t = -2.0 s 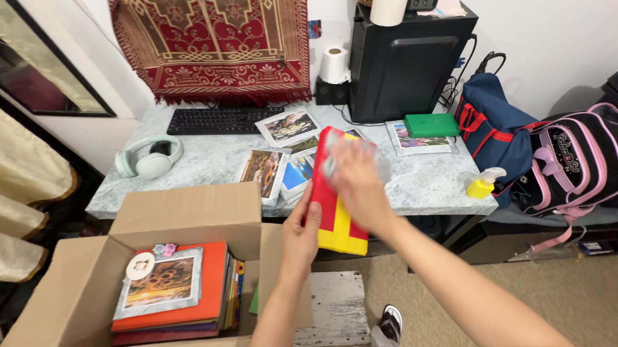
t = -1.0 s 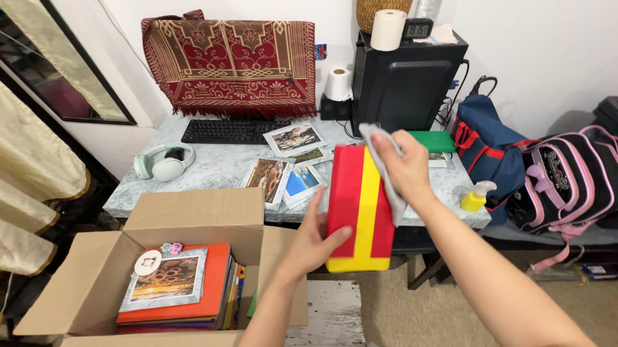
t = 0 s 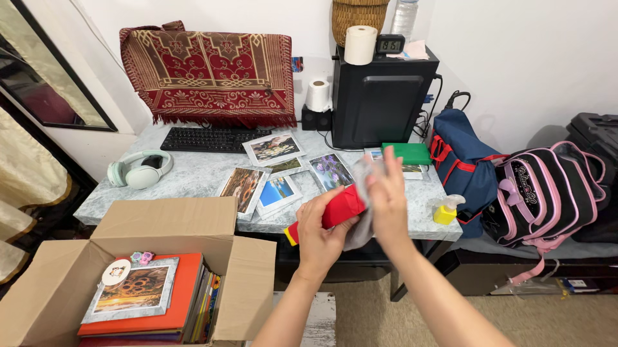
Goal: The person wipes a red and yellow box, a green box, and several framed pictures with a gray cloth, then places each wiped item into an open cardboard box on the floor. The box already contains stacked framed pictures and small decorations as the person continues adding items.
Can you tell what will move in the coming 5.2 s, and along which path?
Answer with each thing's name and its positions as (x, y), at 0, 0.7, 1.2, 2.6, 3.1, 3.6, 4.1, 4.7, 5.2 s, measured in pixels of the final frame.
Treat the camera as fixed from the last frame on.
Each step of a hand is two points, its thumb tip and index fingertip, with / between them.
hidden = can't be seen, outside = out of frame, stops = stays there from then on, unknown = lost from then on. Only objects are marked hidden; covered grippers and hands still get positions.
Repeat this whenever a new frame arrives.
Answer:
red and yellow box: (336, 210) (372, 199) (372, 204) (336, 189) (335, 186) (362, 209) (342, 208) (342, 222) (376, 215)
gray cloth: (363, 202) (346, 205) (339, 207) (353, 217) (352, 211) (392, 185) (373, 173) (365, 209) (388, 197)
left hand: (359, 218)/(340, 189) (352, 224)/(340, 196) (354, 227)/(339, 200) (328, 211)/(319, 206) (328, 208)/(316, 205) (338, 222)/(336, 207) (353, 219)/(346, 187) (357, 221)/(350, 194) (374, 231)/(366, 205)
right hand: (372, 185)/(364, 185) (356, 198)/(354, 189) (354, 222)/(348, 199) (352, 212)/(364, 198) (355, 199)/(368, 184) (396, 167)/(389, 160) (371, 189)/(386, 166) (371, 197)/(388, 167) (398, 182)/(391, 175)

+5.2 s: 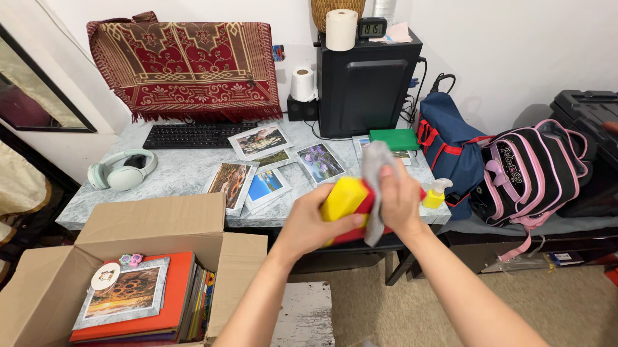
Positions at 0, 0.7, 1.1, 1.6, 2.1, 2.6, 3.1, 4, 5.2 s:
red and yellow box: (362, 204) (363, 194) (355, 186) (358, 190) (364, 191) (348, 198) (345, 193) (332, 219) (346, 203)
gray cloth: (375, 185) (370, 197) (360, 211) (375, 183) (404, 161) (411, 131) (355, 155) (349, 186) (337, 197)
left hand: (360, 221)/(352, 195) (377, 232)/(351, 186) (371, 227)/(349, 183) (381, 240)/(358, 189) (341, 218)/(332, 196) (358, 204)/(341, 183) (357, 205)/(336, 184) (312, 177)/(309, 165) (323, 200)/(321, 186)
right hand: (383, 170)/(377, 163) (386, 189)/(372, 172) (370, 195)/(364, 169) (382, 180)/(381, 163) (411, 126)/(398, 136) (411, 113)/(425, 106) (374, 150)/(356, 147) (351, 201)/(355, 167) (349, 214)/(341, 193)

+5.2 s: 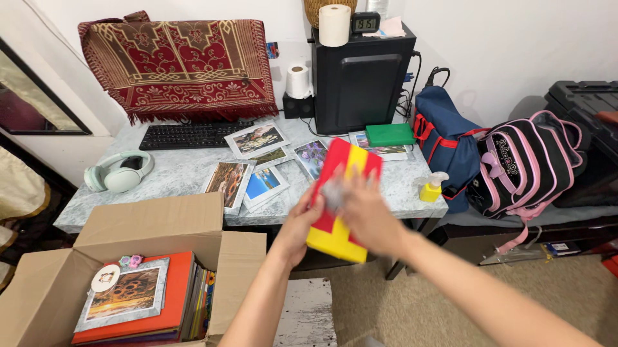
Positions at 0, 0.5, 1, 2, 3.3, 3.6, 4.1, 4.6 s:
red and yellow box: (344, 200) (343, 203) (332, 184) (336, 193) (346, 186) (351, 194) (356, 199) (360, 199)
gray cloth: (334, 195) (344, 184) (328, 200) (348, 187) (363, 195) (398, 164) (394, 162) (386, 176)
left hand: (320, 198)/(318, 184) (320, 199)/(319, 183) (310, 181)/(322, 181) (322, 196)/(313, 187) (331, 202)/(321, 193) (349, 210)/(330, 195) (355, 213)/(338, 187) (369, 238)/(349, 184)
right hand: (346, 211)/(338, 191) (354, 199)/(342, 181) (347, 228)/(332, 191) (359, 192)/(355, 163) (356, 202)/(386, 181) (393, 162)/(404, 143) (398, 151)/(398, 130) (391, 159)/(374, 145)

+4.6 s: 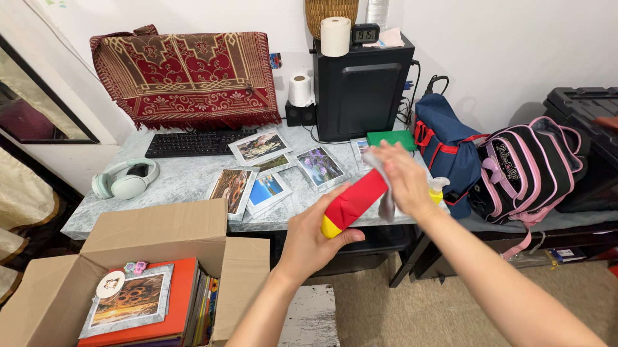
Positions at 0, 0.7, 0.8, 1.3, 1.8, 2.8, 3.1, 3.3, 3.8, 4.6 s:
red and yellow box: (355, 200) (334, 208) (332, 211) (341, 202) (334, 221) (329, 217) (333, 222) (324, 201) (350, 220) (323, 211)
gray cloth: (380, 178) (362, 236) (361, 233) (361, 220) (400, 165) (342, 208) (360, 184) (344, 194) (362, 188) (346, 208)
left hand: (365, 239)/(345, 187) (327, 187)/(320, 164) (328, 192)/(322, 177) (355, 215)/(344, 191) (348, 211)/(338, 192) (347, 228)/(337, 207) (341, 202)/(336, 186) (316, 168)/(310, 157) (332, 185)/(336, 179) (327, 186)/(310, 176)
right hand: (385, 162)/(369, 149) (368, 194)/(356, 193) (372, 181)/(362, 196) (354, 182)/(330, 168) (426, 103)/(410, 110) (347, 181)/(331, 178) (364, 155)/(347, 156) (355, 184)/(350, 180) (363, 162)/(351, 178) (353, 205)/(351, 174)

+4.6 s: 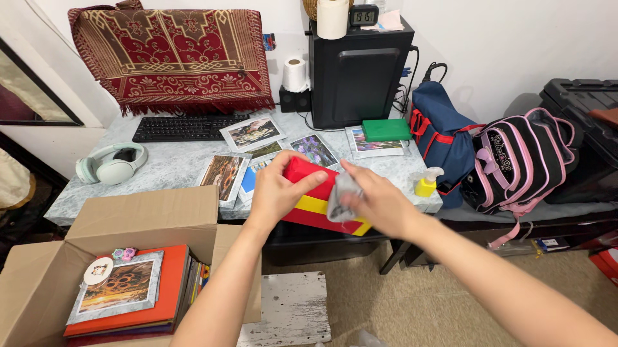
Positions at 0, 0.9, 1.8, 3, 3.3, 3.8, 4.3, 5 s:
red and yellow box: (319, 200) (327, 202) (314, 195) (326, 181) (323, 181) (329, 214) (315, 188) (294, 183)
gray cloth: (343, 198) (346, 195) (348, 207) (351, 165) (339, 188) (359, 165) (357, 142) (349, 152)
left hand: (324, 175)/(305, 164) (357, 219)/(324, 185) (336, 208)/(309, 181) (309, 197)/(307, 190) (301, 202)/(303, 193) (327, 195)/(322, 177) (326, 197)/(313, 162) (317, 207)/(330, 169)
right hand: (350, 195)/(349, 161) (347, 188)/(332, 162) (343, 224)/(329, 199) (354, 157)/(342, 166) (335, 177)/(332, 174) (365, 147)/(352, 144) (341, 179)/(331, 157) (353, 151)/(347, 132)

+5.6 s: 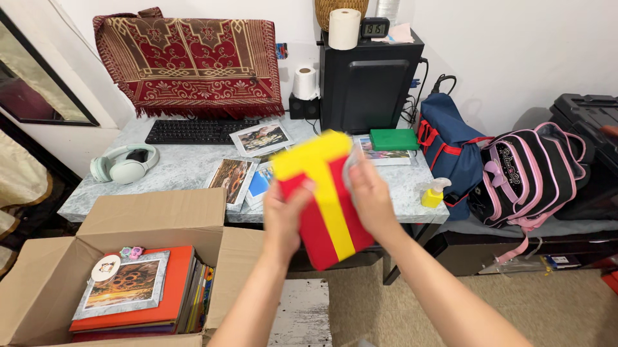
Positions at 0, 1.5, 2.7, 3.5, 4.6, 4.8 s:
red and yellow box: (324, 200) (335, 186) (364, 187) (210, 199) (208, 294) (208, 294)
gray cloth: (352, 169) (350, 174) (386, 185) (233, 180) (247, 223) (254, 220)
left hand: (310, 181)/(300, 160) (318, 179)/(317, 173) (347, 211)/(335, 201) (234, 209)/(221, 183) (211, 262)/(197, 253) (198, 253)/(191, 247)
right hand: (354, 174)/(351, 148) (340, 184)/(341, 161) (378, 175)/(371, 170) (224, 171)/(223, 158) (241, 210)/(241, 216) (249, 206)/(249, 213)

